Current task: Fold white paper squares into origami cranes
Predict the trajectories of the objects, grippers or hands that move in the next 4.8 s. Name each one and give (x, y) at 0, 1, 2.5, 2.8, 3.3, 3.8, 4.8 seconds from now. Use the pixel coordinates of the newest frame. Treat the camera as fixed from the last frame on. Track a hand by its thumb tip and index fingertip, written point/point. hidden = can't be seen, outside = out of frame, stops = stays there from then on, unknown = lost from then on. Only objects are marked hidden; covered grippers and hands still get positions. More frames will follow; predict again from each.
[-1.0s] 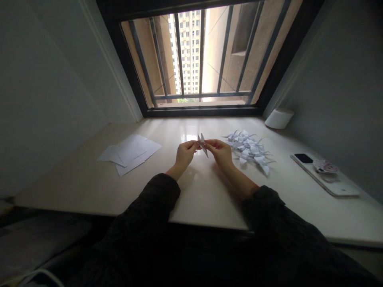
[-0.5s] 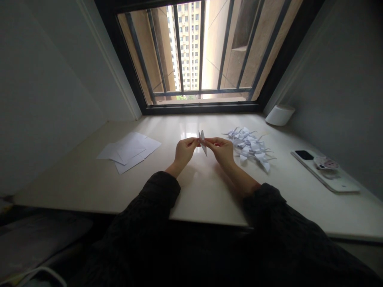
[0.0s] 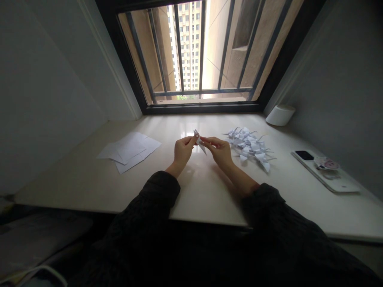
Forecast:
right hand: (202, 142)/(201, 138) (198, 146)/(198, 147) (199, 149)/(198, 147) (199, 147)/(198, 146) (199, 145)/(200, 145) (200, 143)/(203, 144) (204, 141)/(202, 138)

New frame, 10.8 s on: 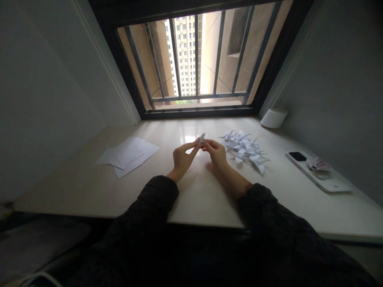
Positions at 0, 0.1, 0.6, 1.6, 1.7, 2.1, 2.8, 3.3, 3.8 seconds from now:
left hand: (200, 147)/(199, 140) (198, 145)/(198, 139) (197, 145)/(197, 141) (198, 143)/(194, 142) (197, 143)/(194, 141) (194, 143)/(195, 142) (203, 149)/(202, 148) stops
right hand: (202, 141)/(201, 141) (201, 142)/(200, 143) (201, 145)/(201, 141) (200, 146)/(201, 140) (200, 146)/(201, 141) (196, 150)/(196, 140) (202, 142)/(202, 140) stops

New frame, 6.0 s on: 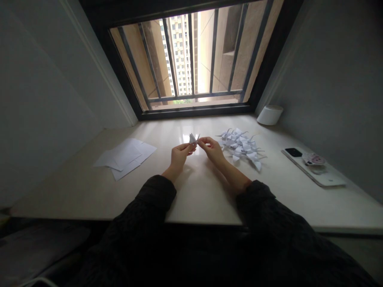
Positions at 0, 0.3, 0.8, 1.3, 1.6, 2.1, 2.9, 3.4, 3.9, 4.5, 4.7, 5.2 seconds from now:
left hand: (195, 144)/(195, 145) (196, 145)/(196, 146) (196, 144)/(197, 145) (196, 143)/(197, 146) (197, 145)/(198, 146) (198, 145)/(198, 147) (199, 149)/(195, 146) (191, 142)/(192, 143) (190, 140)/(191, 143) (188, 140)/(189, 141) (189, 141)/(190, 140) (191, 143)/(191, 142)
right hand: (198, 141)/(198, 142) (198, 142)/(198, 145) (199, 142)/(199, 145) (200, 142)/(199, 145) (200, 142)/(199, 144) (200, 141)/(200, 144) (196, 145)/(197, 147) (192, 150)/(194, 153) (192, 149)/(194, 151) stops

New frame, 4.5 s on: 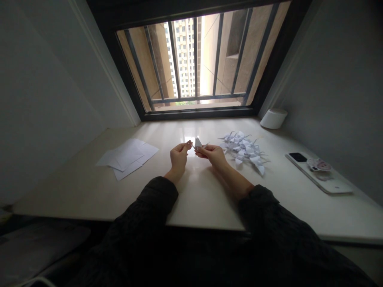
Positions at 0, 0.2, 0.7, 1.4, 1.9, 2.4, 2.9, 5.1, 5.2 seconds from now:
right hand: (197, 148)/(198, 150) (198, 147)/(199, 151) (197, 150)/(198, 150) (197, 148)/(198, 147) (198, 147)/(199, 148) (198, 147)/(199, 146) (198, 145)/(199, 146) (208, 140)/(205, 146) (207, 141)/(205, 146)

